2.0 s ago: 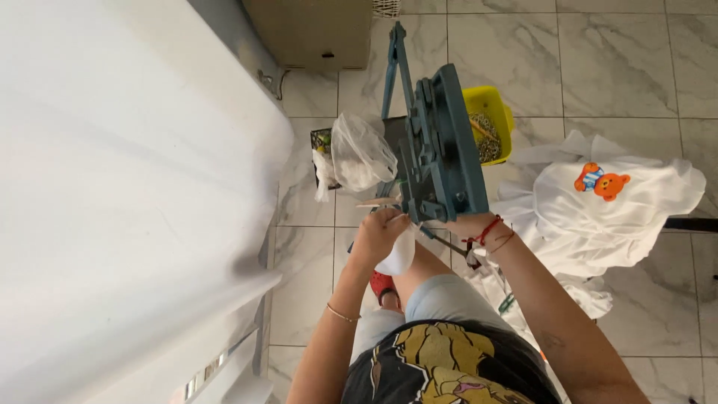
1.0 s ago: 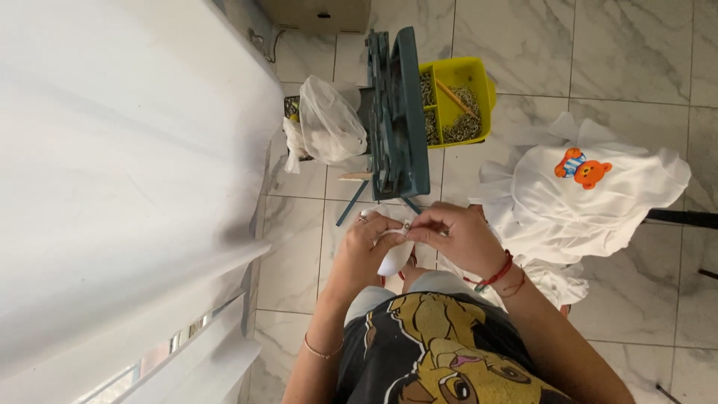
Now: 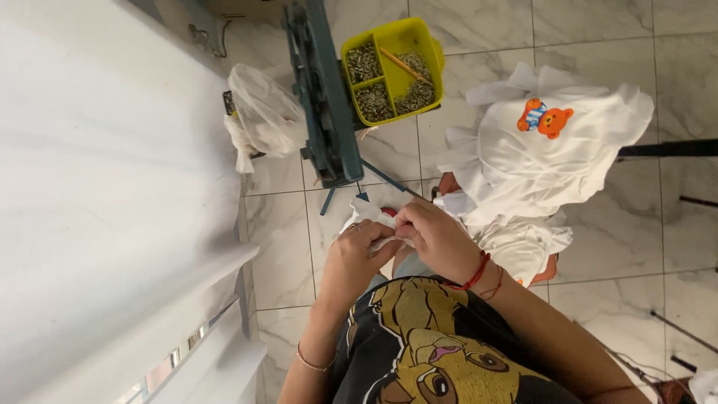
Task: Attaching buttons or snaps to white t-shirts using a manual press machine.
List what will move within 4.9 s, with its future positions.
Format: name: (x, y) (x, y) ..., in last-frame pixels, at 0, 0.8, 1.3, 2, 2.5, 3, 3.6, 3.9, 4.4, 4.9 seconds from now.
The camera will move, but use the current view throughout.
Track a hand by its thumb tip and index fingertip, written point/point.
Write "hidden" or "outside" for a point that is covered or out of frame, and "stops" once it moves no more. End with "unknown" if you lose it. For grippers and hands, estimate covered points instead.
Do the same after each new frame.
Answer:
white baby shirt with snaps: (376, 215) (471, 216) (476, 222) (582, 333) (592, 363) (588, 365) (594, 364) (593, 360) stops
small green-handled pliers: (470, 250) (470, 250) (477, 245) (603, 366) (613, 388) (613, 388) (611, 383) (614, 379) (618, 383) (610, 372)
left hand: (398, 245)/(394, 239) (492, 259)/(489, 243) (494, 254)/(491, 240) (597, 369)/(608, 356) (609, 394)/(612, 377) (608, 390)/(614, 382) (610, 386)/(622, 383) (612, 387)/(620, 380) (605, 379)/(623, 377) (605, 379)/(626, 377)
right hand: (395, 225)/(405, 230) (488, 254)/(483, 252) (482, 243)/(477, 249) (598, 372)/(589, 370) (607, 392)/(595, 384) (613, 394)/(606, 394) (605, 389)/(599, 384) (625, 392)/(605, 391) (614, 383)/(606, 382) (613, 376)/(603, 377)

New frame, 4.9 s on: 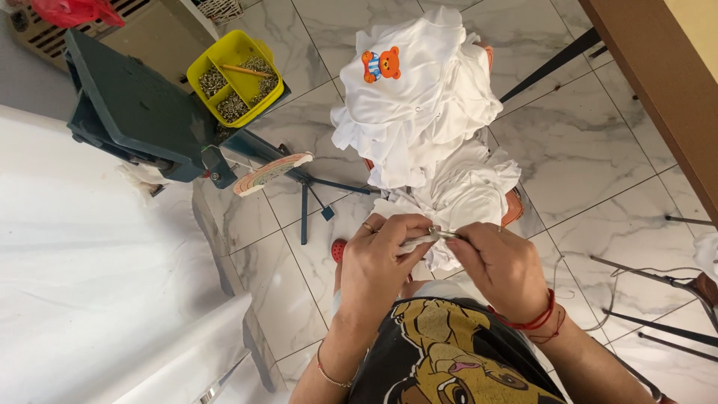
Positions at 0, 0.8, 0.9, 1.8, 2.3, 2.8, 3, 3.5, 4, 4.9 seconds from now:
white baby shirt with snaps: (406, 219) (407, 213) (406, 214) (375, 203) (365, 202) (263, 249) (244, 230) (291, 212) (231, 222) (197, 237)
small green-handled pliers: (451, 236) (468, 246) (478, 241) (440, 222) (439, 197) stops
left hand: (430, 238)/(429, 224) (432, 235)/(425, 215) (431, 237)/(423, 220) (378, 234)/(390, 223) (352, 251)/(381, 248) (190, 289)/(173, 296) (169, 293)/(171, 297) (277, 237)/(282, 225) (239, 248)/(224, 205) (209, 216)/(211, 221)
right hand: (454, 238)/(455, 246) (442, 229)/(439, 220) (452, 226)/(450, 224) (439, 222)/(438, 220) (404, 212)/(400, 204) (312, 226)/(304, 223) (303, 200)/(322, 202) (254, 160)/(259, 161) (241, 105)/(239, 104) (191, 118)/(207, 121)

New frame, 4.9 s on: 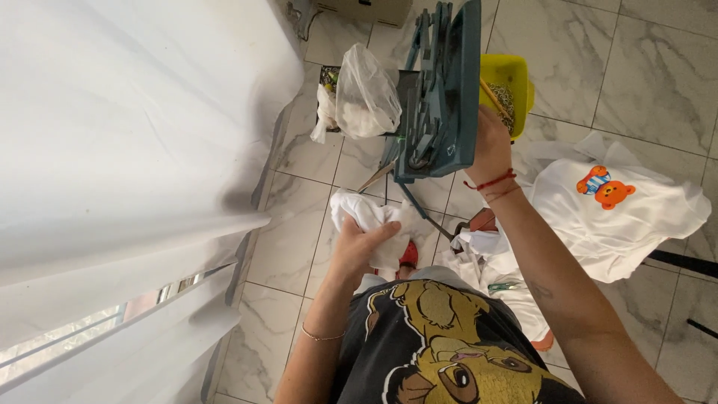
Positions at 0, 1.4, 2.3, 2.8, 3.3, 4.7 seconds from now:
white baby shirt with snaps: (374, 224) (374, 211) (371, 212) (378, 212) (392, 216) (403, 198)
left hand: (408, 225)/(386, 214) (400, 219)/(387, 213) (392, 221)/(373, 209) (403, 221)/(388, 213) (411, 217)/(411, 211) (395, 177)/(401, 181)
right hand: (447, 119)/(452, 129) (481, 125)/(485, 124) (420, 161)/(420, 158) (406, 224)/(402, 225) (415, 209)/(411, 206) (409, 166)/(401, 156)

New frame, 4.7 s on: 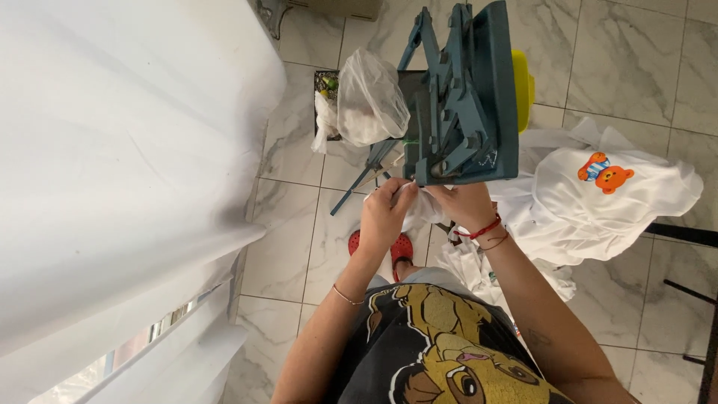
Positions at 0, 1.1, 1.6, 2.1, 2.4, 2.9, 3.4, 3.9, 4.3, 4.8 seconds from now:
white baby shirt with snaps: (420, 206) (425, 207) (416, 200) (420, 202) (410, 195) (426, 244) (438, 223) (431, 235) (433, 223) (435, 229)
left hand: (410, 186)/(414, 188) (408, 187)/(409, 190) (404, 187)/(405, 193) (406, 183)/(406, 188) (408, 186)/(409, 188) (429, 216)/(427, 215) (435, 218)/(432, 222) (428, 215)/(423, 219) (429, 220)/(424, 223) (429, 222)/(426, 224)
right hand: (423, 173)/(414, 164) (430, 162)/(428, 159) (434, 162)/(434, 161) (427, 161)/(428, 162) (424, 175)/(426, 177) (478, 117)/(477, 116) (460, 77)/(462, 79) (435, 174)/(453, 186) (472, 116)/(468, 114) (477, 120)/(480, 117)

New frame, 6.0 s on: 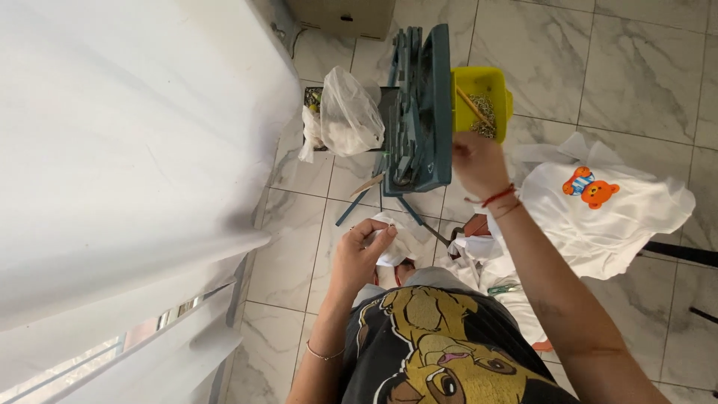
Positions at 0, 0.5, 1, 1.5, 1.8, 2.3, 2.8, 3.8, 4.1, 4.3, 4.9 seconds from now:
white baby shirt with snaps: (393, 241) (388, 237) (403, 235) (521, 234) outside (636, 209) (654, 221) (640, 221) (611, 223) (605, 230) (608, 236)
left hand: (394, 229)/(392, 232) (387, 234)/(386, 236) (384, 219)/(393, 226) (499, 229)/(486, 223) (705, 237)/(711, 213) (641, 263)/(653, 259) (607, 179)/(624, 169) (579, 200)/(575, 186) (622, 211)/(630, 188) (618, 216)/(615, 195) (602, 211)/(594, 205)
right hand: (446, 148)/(444, 152) (407, 174)/(410, 183) (414, 244)/(419, 230) (552, 223)/(555, 214) outside outside outside outside (587, 276)/(609, 267) (579, 276)/(593, 265) (604, 303)/(609, 291)

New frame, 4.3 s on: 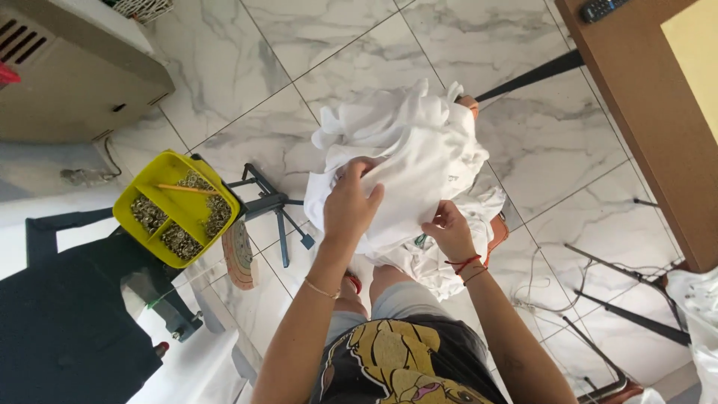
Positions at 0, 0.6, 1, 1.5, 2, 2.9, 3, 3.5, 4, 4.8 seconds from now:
white baby shirt with snaps: (402, 185) (405, 192) (395, 194) (391, 181) (384, 185) (393, 180) (388, 182) (395, 186) (381, 184) (359, 196)
left hand: (383, 186)/(368, 166) (359, 202)/(358, 193) (366, 199)/(358, 192) (339, 158)/(330, 147) (364, 222)/(353, 214) (366, 226)/(354, 222) (368, 226)/(357, 221) (363, 224)/(361, 223) (350, 212)/(336, 211) (350, 247)/(344, 246)
right hand: (425, 228)/(431, 207) (457, 239)/(459, 218) (430, 150)/(435, 125) (432, 145)/(440, 133) (419, 117)/(434, 111) (439, 198)/(450, 191) (430, 207)/(441, 197) (453, 197)/(468, 193) (363, 210)/(356, 199) (364, 240)/(380, 221)

